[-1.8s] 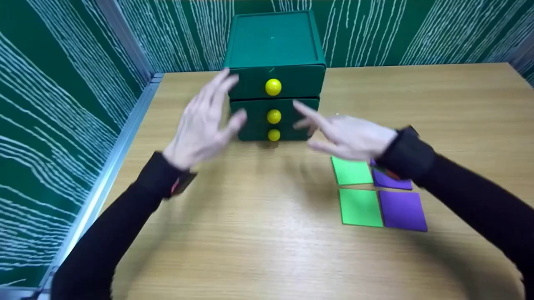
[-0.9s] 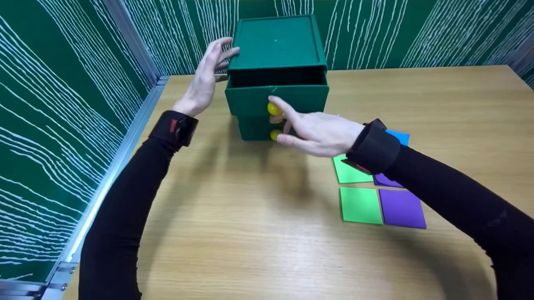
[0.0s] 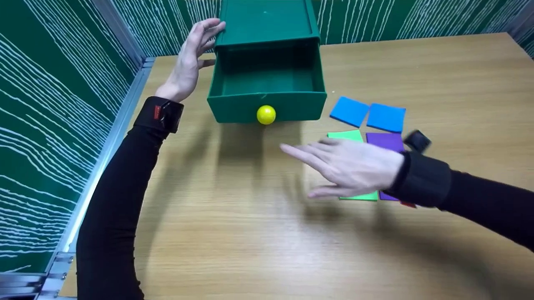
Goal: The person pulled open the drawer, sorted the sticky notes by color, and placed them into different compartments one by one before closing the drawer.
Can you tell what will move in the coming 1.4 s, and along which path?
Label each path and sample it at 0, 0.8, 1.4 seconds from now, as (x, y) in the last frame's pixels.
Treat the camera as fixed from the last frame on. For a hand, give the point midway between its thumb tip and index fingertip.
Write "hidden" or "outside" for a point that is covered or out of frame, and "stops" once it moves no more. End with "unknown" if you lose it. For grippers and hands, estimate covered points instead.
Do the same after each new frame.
green sticky note pad: (360, 196) (355, 187) (355, 187)
right hand: (307, 170) (367, 195) (369, 189)

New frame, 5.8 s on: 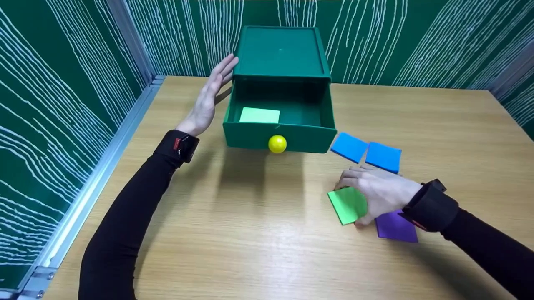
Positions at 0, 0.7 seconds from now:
green sticky note pad: (349, 204) (385, 125)
right hand: (356, 206) (388, 132)

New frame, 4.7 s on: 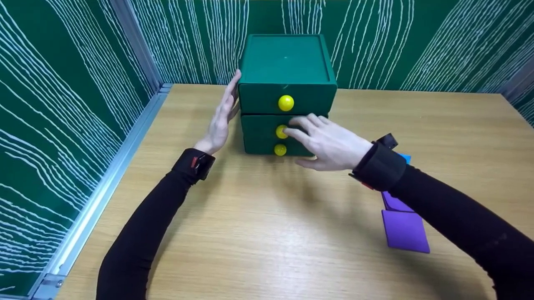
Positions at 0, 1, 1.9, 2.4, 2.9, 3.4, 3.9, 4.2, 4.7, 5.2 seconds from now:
green drawer with yellow knob: (279, 127) (281, 136) (283, 159) stops
purple sticky note pad: (406, 231) (406, 231) (406, 231) (405, 231) (389, 266) (389, 261) (389, 196) (340, 139) (272, 137) (262, 150)
right hand: (300, 146) (310, 150) (319, 187) (404, 237) (395, 288) (397, 263) (403, 201) (360, 147) (296, 148) (282, 152)

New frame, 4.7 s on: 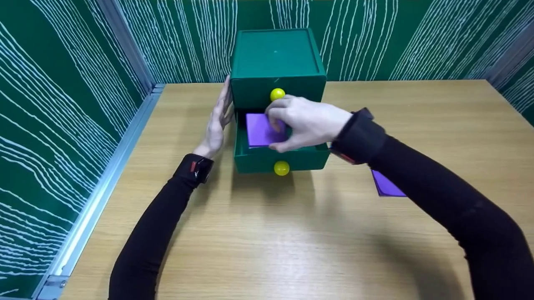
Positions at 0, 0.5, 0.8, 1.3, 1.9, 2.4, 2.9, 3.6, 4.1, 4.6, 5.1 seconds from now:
purple sticky note pad: (265, 130) (256, 144) stops
purple sticky note pad: (387, 187) (387, 187) (387, 187) (387, 187) (382, 198) (386, 199) (381, 201) (307, 121) (290, 129) (285, 142) (286, 143)
right hand: (288, 140) (275, 145) (315, 132) (398, 147) (391, 209) (394, 195) (389, 196) (322, 128) (304, 137) (306, 139) (324, 155)

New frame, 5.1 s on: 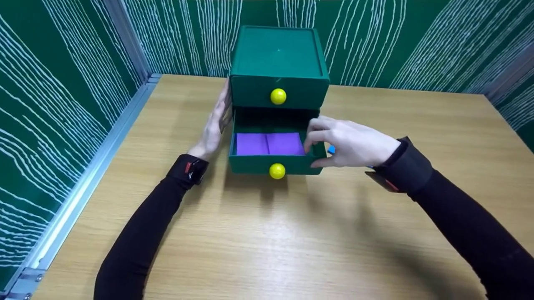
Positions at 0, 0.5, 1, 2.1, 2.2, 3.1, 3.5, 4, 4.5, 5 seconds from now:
green drawer with yellow knob: (277, 158) (277, 158) (277, 158) (277, 158) (277, 158) (277, 158) (277, 158) (278, 149) (275, 120) (275, 119)
right hand: (323, 160) (325, 163) (318, 197) (319, 207) (318, 208) (317, 211) (315, 209) (302, 182) (291, 146) (286, 153)

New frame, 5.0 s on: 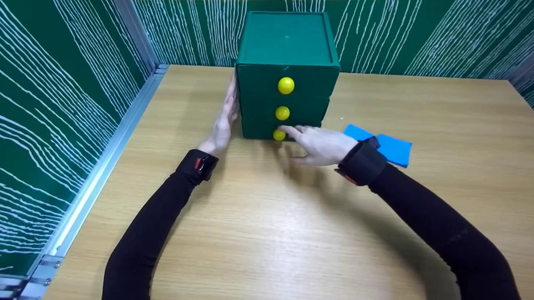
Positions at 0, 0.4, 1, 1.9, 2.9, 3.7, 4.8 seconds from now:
green drawer with yellow knob: (278, 131) (276, 131) (280, 144) (282, 173) stops
blue sticky note pad: (358, 133) (358, 133) (358, 133) (358, 133) (354, 145) (281, 153) (264, 151)
right hand: (295, 144) (288, 145) (292, 165) (348, 176) (361, 145) (289, 152) (272, 154)

